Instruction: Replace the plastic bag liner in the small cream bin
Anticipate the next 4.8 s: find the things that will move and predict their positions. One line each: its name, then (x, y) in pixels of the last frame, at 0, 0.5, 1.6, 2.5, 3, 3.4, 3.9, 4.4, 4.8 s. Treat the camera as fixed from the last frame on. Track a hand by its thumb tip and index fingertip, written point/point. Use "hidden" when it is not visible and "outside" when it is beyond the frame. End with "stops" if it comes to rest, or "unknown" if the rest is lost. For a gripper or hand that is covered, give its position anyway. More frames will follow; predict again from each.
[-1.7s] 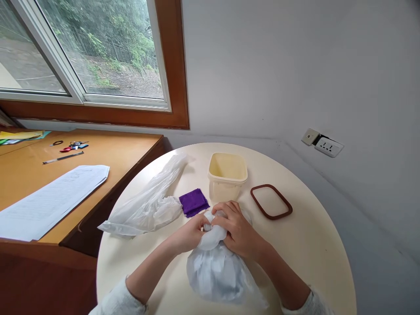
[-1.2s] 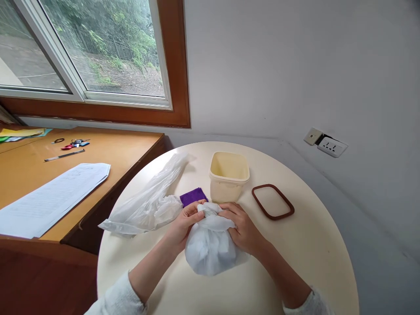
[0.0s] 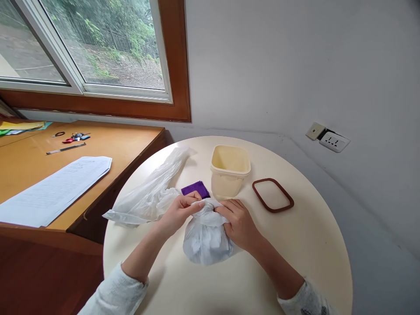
filled white trash bag: (207, 232) (204, 232) (200, 225) (202, 226) (213, 228) (219, 226) (287, 140) (269, 153) (269, 153)
left hand: (204, 203)/(195, 218) (195, 200)/(194, 213) (187, 195)/(190, 201) (189, 186)/(196, 182) (219, 196)/(217, 207) (214, 192)/(212, 208) (206, 193)/(209, 196) (205, 197)/(209, 195) (206, 204)/(210, 203)
right hand: (230, 222)/(214, 214) (229, 222)/(214, 216) (224, 223)/(211, 219) (197, 233)/(197, 220) (201, 234)/(198, 227) (224, 237)/(222, 239) (291, 129)/(286, 133) (271, 154)/(270, 154) (275, 164)/(278, 157)

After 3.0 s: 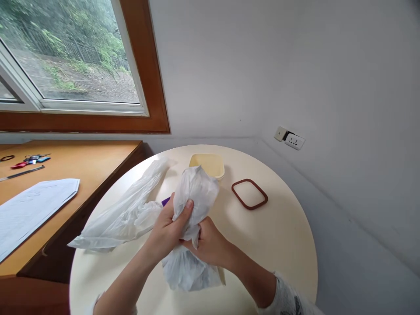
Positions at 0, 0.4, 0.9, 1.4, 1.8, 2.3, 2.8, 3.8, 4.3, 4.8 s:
filled white trash bag: (192, 234) (198, 232) (253, 146) (241, 158) stops
purple cloth: (166, 202) (166, 202) (166, 202) (173, 191) (170, 196) (166, 202) (173, 208) (194, 219) (194, 224) (226, 200)
small cream bin: (209, 166) (209, 166) (209, 166) (209, 166) (209, 166) (209, 166) (209, 166) (209, 166) (209, 166) (203, 177)
left hand: (191, 202)/(191, 213) (186, 199)/(186, 214) (186, 203)/(190, 205) (186, 207)/(190, 204) (187, 214)/(192, 212) (183, 209)/(187, 214) (176, 214)/(183, 200) (188, 212)/(193, 206) (192, 192)/(177, 174) (201, 188)/(197, 172)
right hand: (178, 242)/(176, 236) (202, 241)/(200, 243) (255, 135)/(252, 139) (246, 158)/(246, 158) (249, 166)/(251, 160) (223, 207)/(218, 207) (204, 226)/(191, 224) (211, 202)/(206, 204) (207, 214)/(207, 209) (235, 193)/(235, 193)

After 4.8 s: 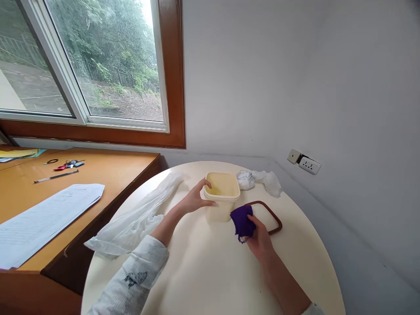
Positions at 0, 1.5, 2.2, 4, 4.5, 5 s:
purple cloth: (243, 221) (236, 208) hidden hidden (226, 224) (227, 222)
small cream bin: (220, 195) (245, 212) (245, 212) (237, 210) (234, 210) (234, 206)
left hand: (216, 205)/(213, 189) (236, 234)/(229, 223) (235, 230)/(230, 223) (230, 230)/(233, 207) (229, 229)/(232, 204) (228, 227)/(232, 197)
right hand: (248, 215)/(248, 214) (237, 227)/(235, 220) (223, 214)/(222, 206) unknown

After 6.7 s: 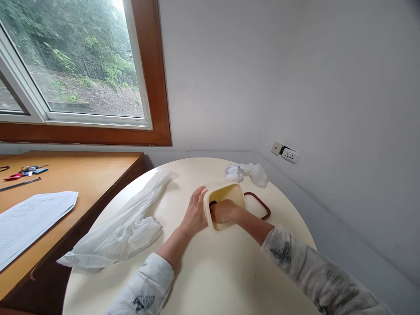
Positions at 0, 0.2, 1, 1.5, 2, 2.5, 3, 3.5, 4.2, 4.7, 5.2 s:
purple cloth: (213, 208) (218, 212) (215, 202) (218, 213) (221, 213) (224, 213) (220, 210) (203, 196) hidden hidden hidden
small cream bin: (223, 206) (223, 204) (219, 189) (217, 195) (221, 200) (220, 198) (215, 192) (215, 189) (218, 196) (220, 200) (216, 195)
left hand: (216, 215)/(208, 190) (217, 215)/(206, 189) (213, 208)/(198, 186) (211, 210)/(198, 187) (213, 211)/(206, 191) (215, 214)/(203, 188) (212, 210)/(196, 184) (210, 206)/(193, 187) (213, 211)/(200, 188) (214, 215)/(204, 189) (213, 213)/(199, 186)
right hand: (213, 217)/(214, 219) (224, 218)/(223, 222) (219, 207)/(212, 200) (220, 215)/(221, 223) unknown

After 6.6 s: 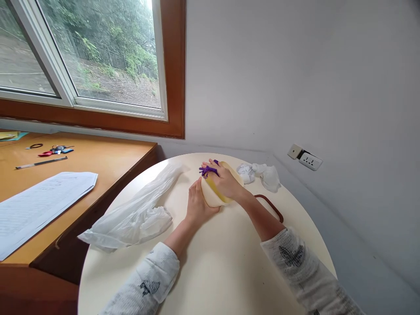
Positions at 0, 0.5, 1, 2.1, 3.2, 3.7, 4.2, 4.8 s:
purple cloth: (209, 170) (210, 196) (242, 184) (261, 187) (256, 214) (257, 214) (249, 226) (235, 252)
small cream bin: (217, 185) (217, 185) (218, 186) (219, 186) (227, 187) (231, 184) stops
brown bin rim ring: (266, 210) (266, 210) (266, 210) (266, 210) (267, 206) (266, 204) (259, 212) (236, 239)
right hand: (209, 171)/(199, 166) (213, 204)/(198, 196) (245, 181)/(237, 192) (265, 175)/(257, 182) (256, 213)/(257, 215) (255, 212)/(256, 213) (248, 224)/(248, 225) (230, 239)/(229, 248)

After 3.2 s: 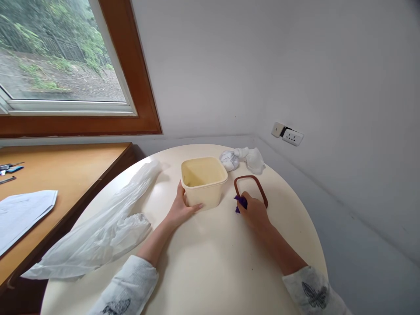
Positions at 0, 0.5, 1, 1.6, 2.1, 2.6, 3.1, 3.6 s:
purple cloth: (241, 203) (241, 203) (233, 217) (217, 251) (245, 208) (207, 223) (214, 220) (219, 215)
brown bin rim ring: (251, 192) (249, 191) (242, 201) (218, 236) (207, 241) (200, 249) (203, 243) (208, 234)
left hand: (203, 203)/(187, 176) (192, 193)/(188, 187) (192, 200)/(190, 205) (202, 218)/(205, 227) (195, 213)/(201, 220) (194, 213)/(200, 223) (193, 212)/(202, 221) (195, 215)/(201, 224)
right hand: (240, 202)/(241, 203) (239, 201)/(240, 202) (232, 216)/(232, 216) (211, 238)/(211, 247) (244, 193)/(243, 208) (211, 222)/(204, 209) (218, 216)/(211, 212) (222, 212)/(217, 208)

